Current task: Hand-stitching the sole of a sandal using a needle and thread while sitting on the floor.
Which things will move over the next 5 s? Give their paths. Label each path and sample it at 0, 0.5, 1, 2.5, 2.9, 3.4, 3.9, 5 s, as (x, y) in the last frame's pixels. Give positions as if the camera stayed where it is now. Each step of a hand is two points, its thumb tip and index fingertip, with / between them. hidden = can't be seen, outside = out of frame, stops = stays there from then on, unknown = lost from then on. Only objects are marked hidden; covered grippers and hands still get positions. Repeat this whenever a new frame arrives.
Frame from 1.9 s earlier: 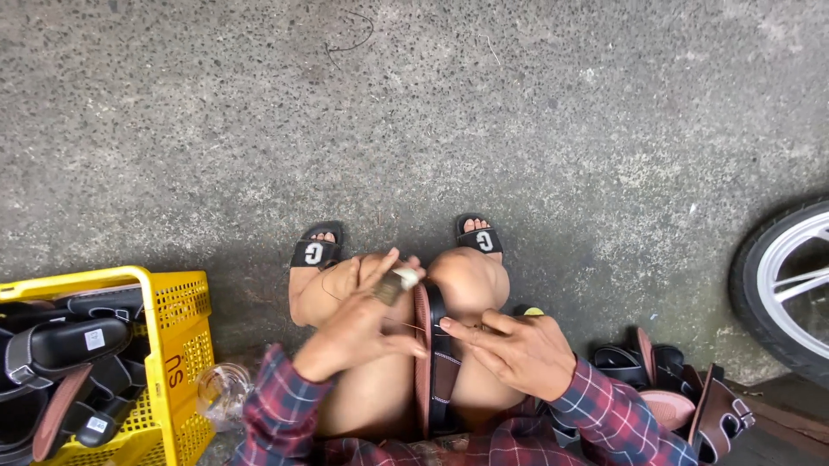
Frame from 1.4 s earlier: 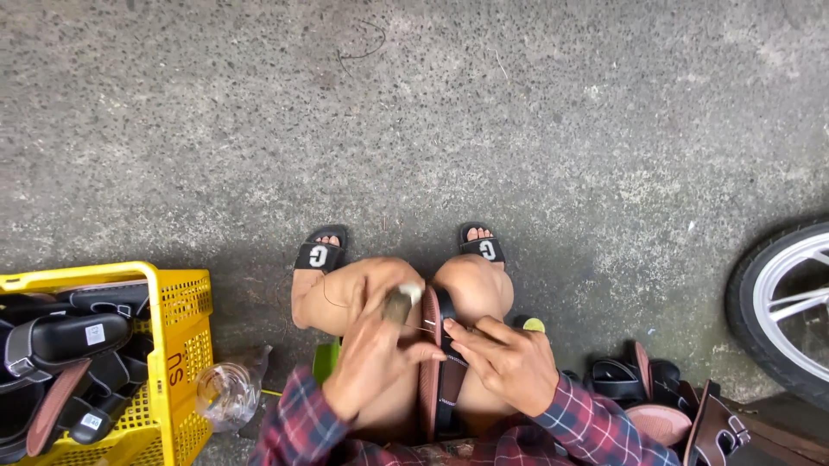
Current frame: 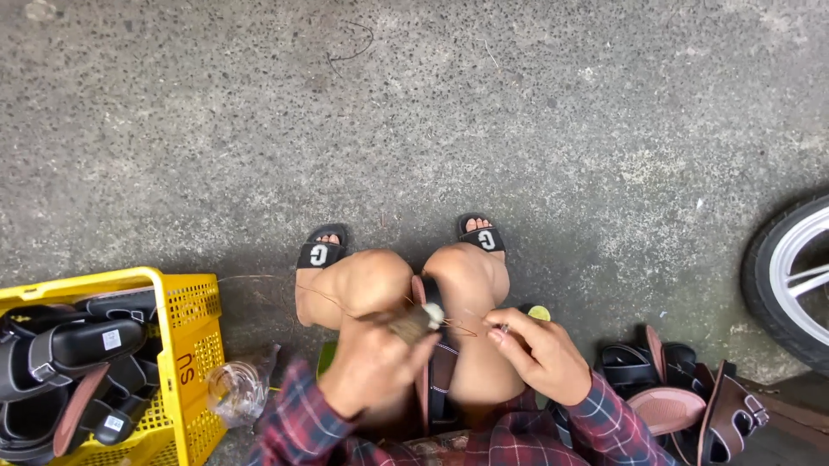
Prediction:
wooden-handled stitching awl: (500, 330) (474, 339) (502, 338) (484, 323) (755, 279) (485, 323) (470, 307) (460, 309)
brown stitching thread: (459, 328) (444, 323) (453, 324) (443, 309) (533, 288) (422, 272) (383, 302) (412, 326)
left hand: (426, 333)/(426, 316) (416, 340)/(407, 305) (383, 339)/(368, 309) (389, 345)/(398, 337) (370, 331)/(378, 332) (416, 186)/(423, 208) (341, 253)/(324, 242) (414, 340)/(402, 330)
right hand: (493, 340)/(485, 325) (474, 346)/(468, 332) (500, 351)/(488, 333) (476, 335)/(467, 318) (790, 260)/(794, 236) (465, 347)/(469, 343) (477, 323)/(449, 303) (461, 328)/(445, 312)

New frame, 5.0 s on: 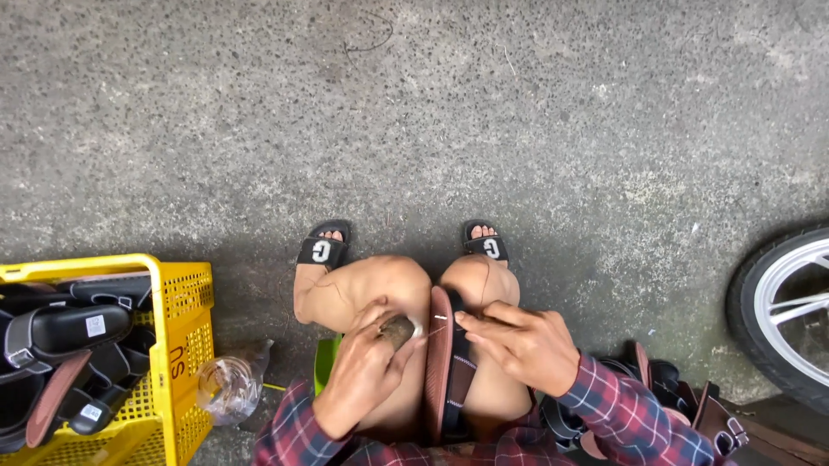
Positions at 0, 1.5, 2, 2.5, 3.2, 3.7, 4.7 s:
wooden-handled stitching awl: (477, 318) (512, 327) (479, 347) (515, 318) (478, 316) (472, 325) (482, 306)
brown stitching thread: (427, 333) (478, 304) (446, 324) (456, 317) (433, 300) (431, 293) (428, 273)
left hand: (430, 348)/(417, 336) (454, 323)/(453, 318) (432, 359)/(430, 354) (399, 323)/(417, 312) (406, 212)/(418, 245) (393, 196)/(408, 226) (385, 144)/(394, 179)
right hand: (476, 338)/(462, 320) (501, 337)/(495, 319) (481, 357)/(474, 342) (494, 329)/(494, 282) (463, 315)/(455, 307) (467, 320)/(458, 310) (463, 316)/(460, 302)

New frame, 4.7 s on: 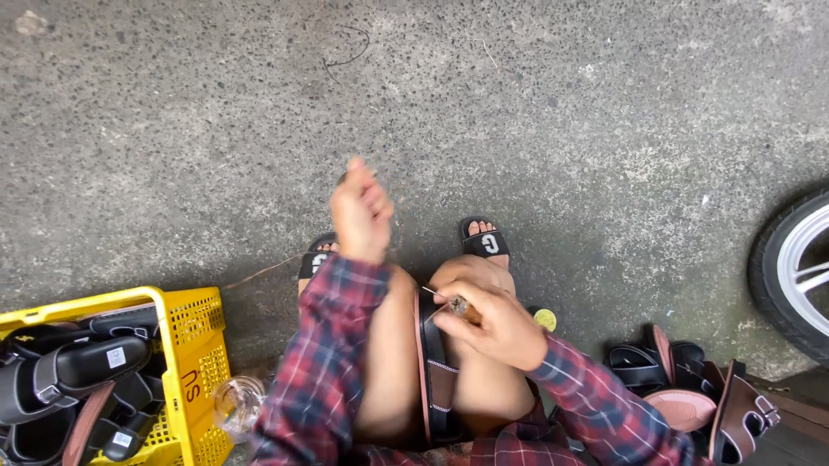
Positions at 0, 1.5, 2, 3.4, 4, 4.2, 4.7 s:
wooden-handled stitching awl: (460, 307) (455, 313) (455, 315) (466, 336) (476, 322) (489, 331) (454, 285)
brown stitching thread: (408, 278) (292, 324) (402, 331) (422, 321) (440, 325) (442, 334) (400, 262)
left hand: (352, 156)/(363, 189) (398, 361)/(406, 352) (412, 345)/(405, 310) (422, 356)/(420, 348) (383, 308)/(399, 303) (411, 240)/(416, 250) (314, 198)/(312, 217)
right hand: (442, 318)/(438, 304) (459, 328)/(438, 316) (462, 327)/(436, 315) (465, 344)/(459, 328) (466, 336)/(459, 311) (472, 344)/(474, 342) (430, 296)/(427, 283)

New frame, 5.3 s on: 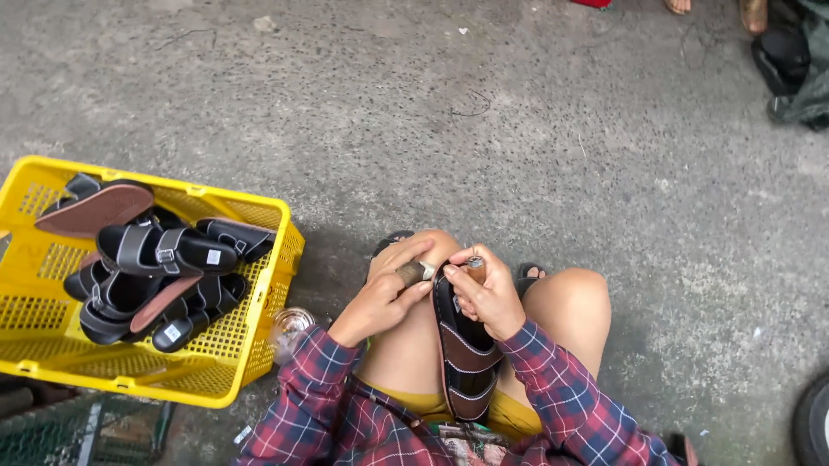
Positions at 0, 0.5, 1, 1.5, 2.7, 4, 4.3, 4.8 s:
brown and black sandal with pink sole: (466, 347) (475, 325) (474, 371) (495, 366) (490, 359) stops
wooden-handled stitching awl: (475, 268) (500, 288) (505, 353) (783, 302) (521, 362) (552, 388) (542, 396) (514, 381)
brown stitching thread: (453, 293) (400, 348) (400, 348) (597, 338) (539, 343) (516, 352) (518, 349) (500, 361)
left hand: (427, 288)/(429, 289) (466, 330)/(453, 346) (457, 389)/(452, 387) (479, 380)/(483, 330) (500, 382)/(497, 335) (435, 338)/(436, 335) (469, 346)/(468, 333) (462, 390)/(461, 379)
right hand: (449, 268)/(452, 262) (470, 286)/(470, 279) (478, 355)/(478, 350) (729, 302)/(750, 273) (524, 377)/(509, 356) (549, 400)/(523, 377) (532, 401)/(522, 383) (511, 388)/(509, 373)

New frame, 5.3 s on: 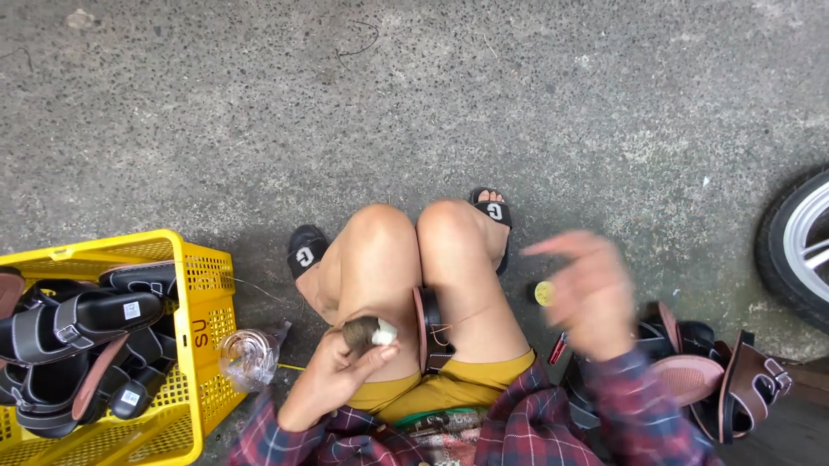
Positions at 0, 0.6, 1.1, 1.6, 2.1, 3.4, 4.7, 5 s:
wooden-handled stitching awl: (570, 287) (462, 329) (476, 321) (468, 323) (464, 323) (496, 333) (656, 248) (500, 328)
brown stitching thread: (460, 320) (461, 279) (466, 287) (463, 293) (461, 289) (425, 328) (545, 263) (449, 325)
left hand: (394, 350)/(397, 345) (381, 180)/(385, 182) (409, 334)/(407, 276) (435, 371)/(426, 313) (409, 362)/(407, 353) (384, 326)/(396, 302) (389, 343)/(388, 326) (388, 307)/(403, 312)
right hand: (571, 270)/(566, 247) (452, 342)/(452, 338) (487, 338)/(452, 318) (479, 338)/(443, 324) (465, 338)/(449, 323) (509, 345)/(471, 331) (667, 223)/(645, 216) (483, 341)/(476, 313)

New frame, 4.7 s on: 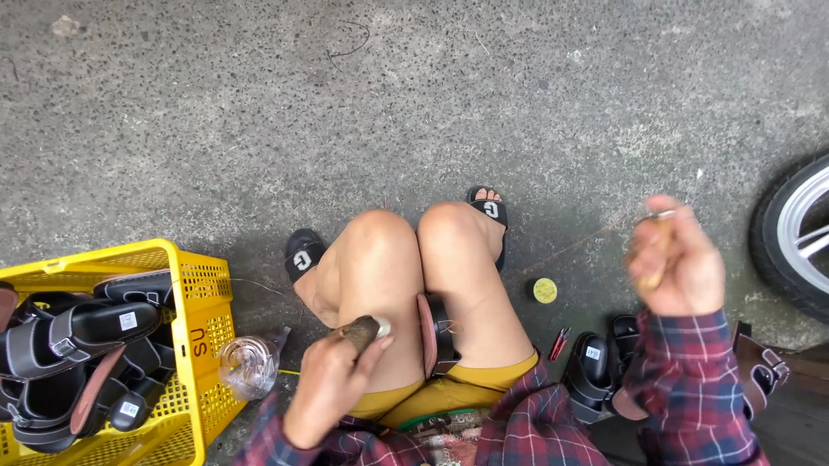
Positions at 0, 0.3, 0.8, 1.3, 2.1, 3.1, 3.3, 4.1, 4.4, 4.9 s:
wooden-handled stitching awl: (657, 243) (499, 327) (477, 303) (477, 314) (460, 318) (456, 316) (460, 314) (494, 347) (507, 314) (492, 330)
brown stitching thread: (544, 261) (448, 326) (414, 292) (419, 330) (419, 330) (408, 326) (412, 332) (446, 319) (464, 308) (447, 313)
left hand: (387, 345)/(386, 328) (385, 310)/(401, 314) (373, 158)/(377, 193) (429, 358)/(412, 295) (442, 362)/(416, 329) (408, 348)/(401, 315) (399, 348)/(399, 332) (375, 302)/(378, 284) (438, 327)/(438, 319) (422, 361)/(412, 362)
right hand: (667, 218)/(645, 211) (482, 341)/(475, 313) (470, 323)/(468, 317) (488, 331)/(452, 315) (458, 334)/(443, 320) (461, 329)/(435, 318) (462, 325)/(437, 316) (495, 355)/(478, 346) (505, 326)/(490, 309) (486, 337)/(475, 321)

